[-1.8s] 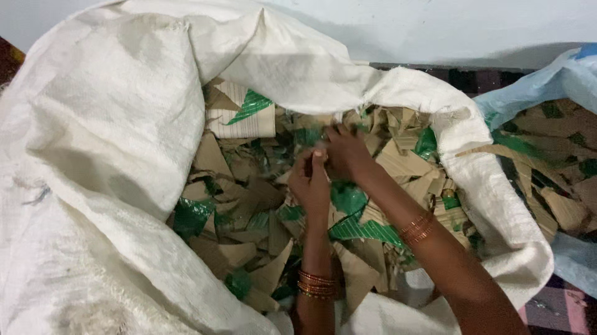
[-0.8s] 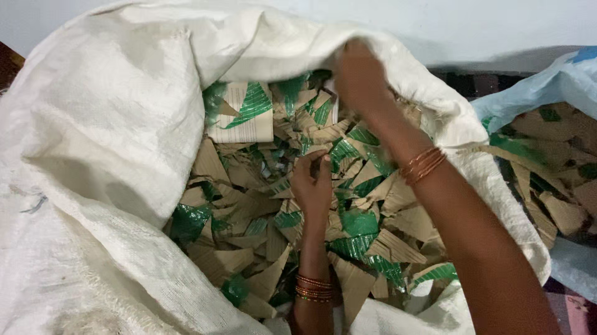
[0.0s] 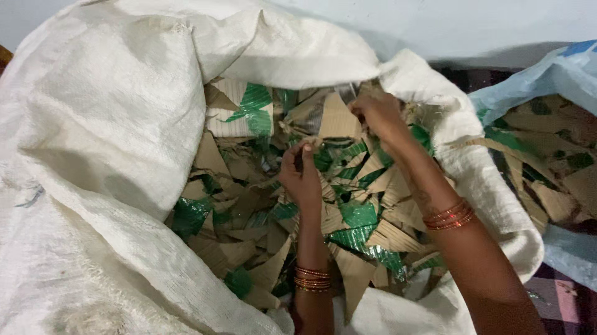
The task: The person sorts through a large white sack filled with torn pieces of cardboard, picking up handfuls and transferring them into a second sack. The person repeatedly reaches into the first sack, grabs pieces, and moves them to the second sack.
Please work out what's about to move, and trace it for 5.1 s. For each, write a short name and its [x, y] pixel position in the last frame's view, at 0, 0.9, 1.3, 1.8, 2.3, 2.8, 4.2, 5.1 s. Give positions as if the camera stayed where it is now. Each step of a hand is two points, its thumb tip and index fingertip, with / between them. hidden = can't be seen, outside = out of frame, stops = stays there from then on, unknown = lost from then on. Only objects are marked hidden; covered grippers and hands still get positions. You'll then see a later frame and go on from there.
folded newspaper piece: [343, 97] [390, 119] [418, 158] [402, 144] [398, 156] [406, 148] hidden hidden
left hand: [305, 145]/[307, 147] [303, 147]/[315, 158] [342, 150]/[328, 135] [378, 184]/[371, 189] [375, 176]/[367, 171] [377, 179]/[348, 162] outside [421, 234]/[419, 216]
right hand: [354, 102]/[350, 115] [432, 129]/[428, 132] [480, 165]/[475, 165] [466, 180]/[455, 169] [427, 185]/[416, 186] [417, 207]/[410, 196] [390, 193]/[388, 185] [414, 187]/[406, 183]

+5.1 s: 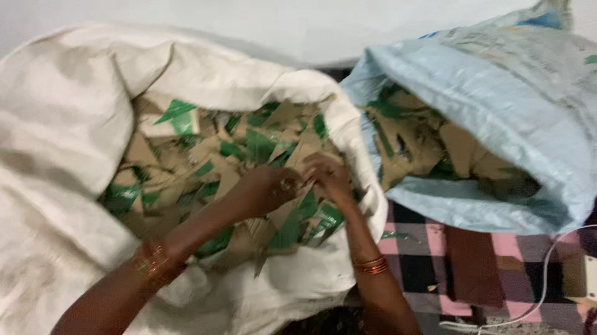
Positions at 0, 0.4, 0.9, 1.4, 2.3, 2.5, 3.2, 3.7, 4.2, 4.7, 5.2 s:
left hand: [296, 193]/[299, 182] [231, 311]/[232, 279] [239, 321]/[234, 288] [265, 318]/[254, 281] [96, 289]/[24, 281] [98, 271]/outside [51, 298]/[29, 305] [47, 299]/[34, 307] [30, 299]/[22, 309] [43, 295]/[36, 300] [45, 294]/[36, 303]
right hand: [314, 167]/[309, 164] [328, 175]/[328, 171] [336, 180]/[339, 177] [338, 182]/[342, 179] [340, 178]/[343, 177] [340, 179]/[342, 179] stops

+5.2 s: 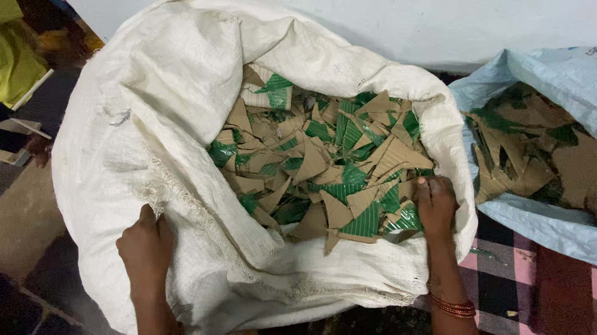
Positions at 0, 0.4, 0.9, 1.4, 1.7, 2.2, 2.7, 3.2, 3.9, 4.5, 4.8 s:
cream printed book pages: [267, 90] [267, 90] [267, 90] [267, 90] [268, 89] [293, 109] [367, 156] [364, 157] [377, 157] [406, 143] [475, 140]
left hand: [161, 216]/[154, 222] [162, 218]/[151, 218] [275, 147]/[267, 131] [280, 124]/[277, 115] [280, 125]/[277, 110] [312, 138]/[322, 112] [388, 204]/[412, 178] [324, 178]/[305, 153] [337, 170]/[318, 157] [360, 159]/[356, 156] [393, 154]/[393, 155]
right hand: [423, 179]/[422, 181] [423, 179]/[421, 181] [419, 180]/[421, 184] [424, 176]/[420, 181] [422, 176]/[420, 180] [423, 176]/[418, 181] [425, 175]/[422, 176] [419, 176]/[416, 181] [412, 175]/[410, 180] stops

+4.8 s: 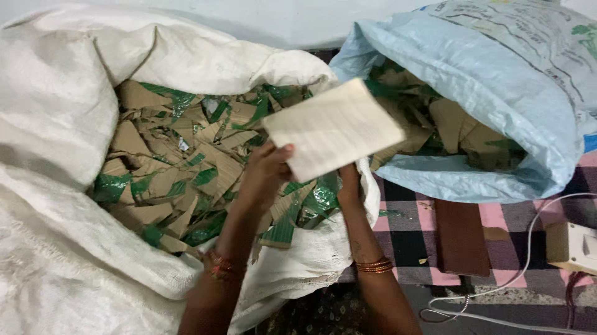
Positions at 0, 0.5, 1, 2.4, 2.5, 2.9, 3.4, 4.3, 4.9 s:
handful of green and brown cardboard scraps: hidden hidden hidden hidden hidden hidden hidden [322, 195] [295, 190]
left hand: [291, 146]/[298, 144] [469, 103]/[475, 104] [524, 123]/[525, 124] [307, 191]/[302, 173] [306, 190]/[301, 173] [305, 191]/[300, 175] [307, 192]/[301, 175] [308, 184]/[300, 169] [282, 181]/[282, 168]
right hand: [328, 154]/[329, 162] [325, 158]/[327, 165] [325, 158]/[327, 164] [338, 159]/[344, 149] [335, 161]/[344, 147] [289, 167]/[313, 132] [306, 164]/[347, 132] [306, 218]/[317, 176] [298, 204]/[298, 160]

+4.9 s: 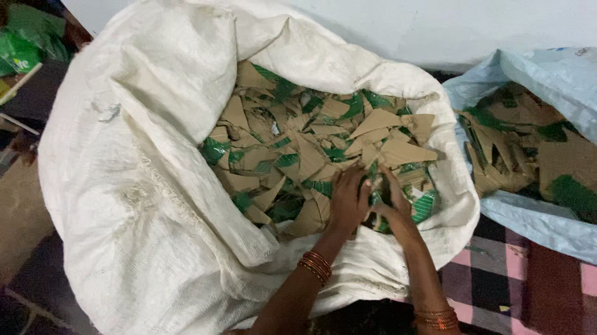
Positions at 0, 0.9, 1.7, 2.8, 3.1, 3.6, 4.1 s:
handful of green and brown cardboard scraps: [379, 191] [375, 194] [386, 199] [596, 205] [563, 178] stops
left hand: [366, 180]/[365, 169] [363, 180]/[365, 176] [372, 196]/[369, 186] [364, 200]/[366, 192] [366, 196]/[369, 190] [375, 182]/[360, 158] [378, 162]/[367, 129]
right hand: [374, 205]/[383, 166] [368, 206]/[383, 184] [376, 199]/[385, 199] [545, 159]/[544, 140] [533, 157]/[540, 129] [388, 176]/[413, 158] [371, 188]/[403, 161]

